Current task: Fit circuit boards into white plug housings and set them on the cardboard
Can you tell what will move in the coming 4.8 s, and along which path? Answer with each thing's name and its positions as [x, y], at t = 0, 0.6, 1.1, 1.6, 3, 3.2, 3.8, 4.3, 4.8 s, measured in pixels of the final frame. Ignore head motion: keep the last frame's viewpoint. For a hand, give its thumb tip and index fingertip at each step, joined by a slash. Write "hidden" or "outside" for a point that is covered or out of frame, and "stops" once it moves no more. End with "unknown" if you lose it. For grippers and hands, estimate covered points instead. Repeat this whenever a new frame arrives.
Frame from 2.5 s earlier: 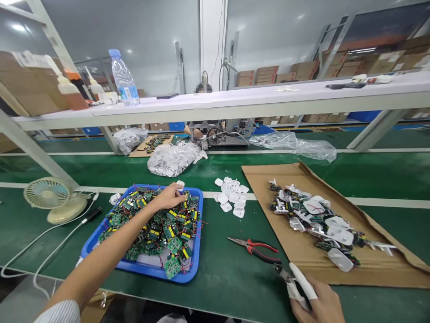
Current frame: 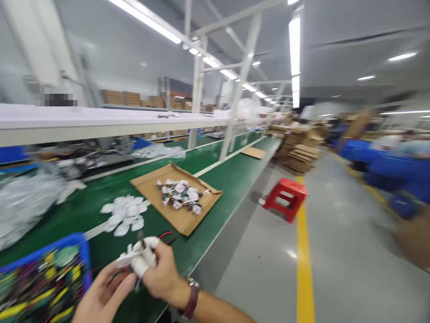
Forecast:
small wire cutters: [142, 243] [141, 247] [122, 262] hidden [107, 296] [121, 269] [96, 301] [98, 302] [147, 251]
white plug housing: [128, 257] [120, 256] [101, 274] [62, 308] [64, 322] outside [63, 320] [64, 321] outside
green circuit board with wires: hidden [110, 301] hidden hidden outside hidden hidden hidden outside
right hand: [129, 260]/[134, 251] [120, 260]/[125, 255] [109, 279]/[116, 262] unknown

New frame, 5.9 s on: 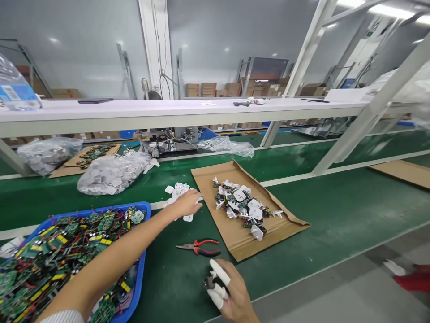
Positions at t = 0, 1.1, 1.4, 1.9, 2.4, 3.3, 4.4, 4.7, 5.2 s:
small wire cutters: [212, 282] [238, 276] [238, 259] [169, 258] [157, 251] [146, 253] [142, 267] [145, 272] [145, 269]
white plug housing: hidden [212, 201] [191, 218] [151, 256] [136, 255] [126, 263] [113, 271] [112, 277] [109, 278]
green circuit board with wires: hidden hidden [185, 235] [133, 303] [125, 286] [107, 306] [97, 308] [92, 314] [88, 313]
left hand: [199, 205]/[202, 198] [210, 201]/[216, 204] [185, 218]/[195, 220] [149, 283]/[156, 276] [129, 263]/[138, 284] [123, 272]/[130, 287] [111, 280]/[122, 293] [107, 287]/[119, 298] [104, 285]/[111, 299]
right hand: [214, 283]/[212, 259] [225, 266]/[222, 254] [215, 255]/[217, 236] [159, 256]/[157, 251] [145, 258]/[147, 252] [127, 265]/[131, 262] [158, 264]/[158, 273] [162, 272]/[151, 268] [155, 273]/[145, 256]

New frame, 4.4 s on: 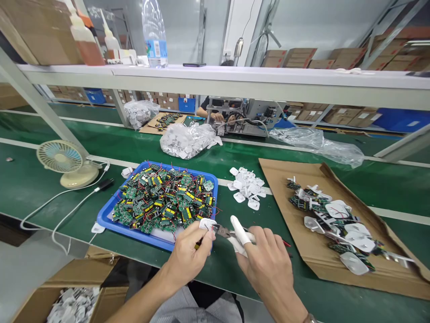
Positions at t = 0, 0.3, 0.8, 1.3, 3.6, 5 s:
small wire cutters: [226, 232] [226, 237] [229, 236] [223, 235] [283, 265] [297, 273]
white plug housing: [208, 224] [208, 228] [205, 228] [206, 230] [204, 176] hidden
left hand: [209, 231]/[214, 245] [207, 235]/[213, 247] [203, 232]/[207, 245] [206, 235]/[211, 249] [203, 172]/[206, 169] [326, 193]/[323, 196]
right hand: [243, 239]/[243, 246] [243, 246]/[233, 238] [239, 244]/[231, 226] [243, 243]/[238, 244] [300, 278]/[294, 266] [315, 286]/[316, 265]

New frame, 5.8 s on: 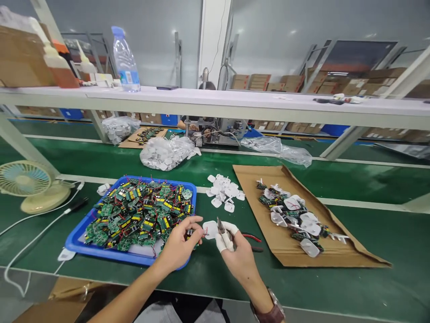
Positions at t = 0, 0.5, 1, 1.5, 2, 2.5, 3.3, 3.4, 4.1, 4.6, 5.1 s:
small wire cutters: [222, 231] [206, 232] [217, 228] [211, 230] [209, 238] [206, 238] [203, 247] [203, 247] [197, 252] [210, 245] [207, 241]
white plug housing: [210, 230] [199, 237] [202, 228] [193, 230] [188, 230] [186, 231] [185, 240] [185, 240] [189, 238] [192, 237] [193, 235]
green circuit board with wires: [189, 237] [195, 244] [201, 252] [189, 254] [183, 252] [184, 254] [173, 256] [173, 257] [176, 254] [179, 252] [185, 252]
left hand: [202, 227]/[203, 219] [190, 237]/[196, 231] [200, 235]/[199, 242] [192, 231]/[200, 249] [187, 227]/[195, 243] [187, 231]/[196, 246] [184, 241]/[187, 264] [184, 242]/[188, 264] unknown
right hand: [217, 233]/[216, 221] [204, 237]/[200, 230] [204, 230]/[205, 228] [199, 236]/[199, 234] [216, 250]/[209, 242] [221, 244]/[218, 249] [225, 258]/[214, 254] [225, 258]/[215, 255] [199, 271]/[194, 245] [228, 251]/[216, 240] [224, 246]/[224, 258]

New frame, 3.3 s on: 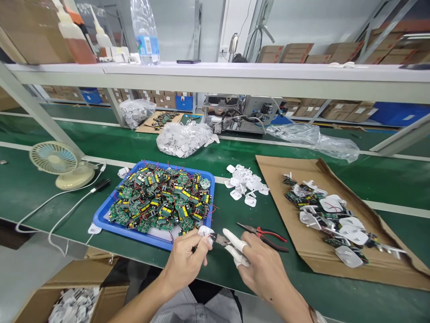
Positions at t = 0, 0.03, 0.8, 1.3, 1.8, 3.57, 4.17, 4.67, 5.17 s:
small wire cutters: [224, 241] [224, 242] [218, 246] [234, 242] [230, 237] [216, 242] [297, 259] [261, 241] [222, 228]
white plug housing: [206, 233] [206, 234] [211, 232] [215, 231] [215, 230] hidden [180, 190] [196, 199] [209, 217]
green circuit board with wires: [194, 249] [194, 249] [198, 247] [200, 246] [206, 246] hidden hidden [184, 215] [199, 239]
right hand: [249, 256]/[237, 251] [249, 256]/[237, 252] [220, 266]/[215, 238] [255, 252]/[242, 238] [250, 246]/[249, 258] [221, 259]/[224, 240] [300, 267]/[296, 249] [271, 249]/[267, 244] [239, 233]/[241, 245]

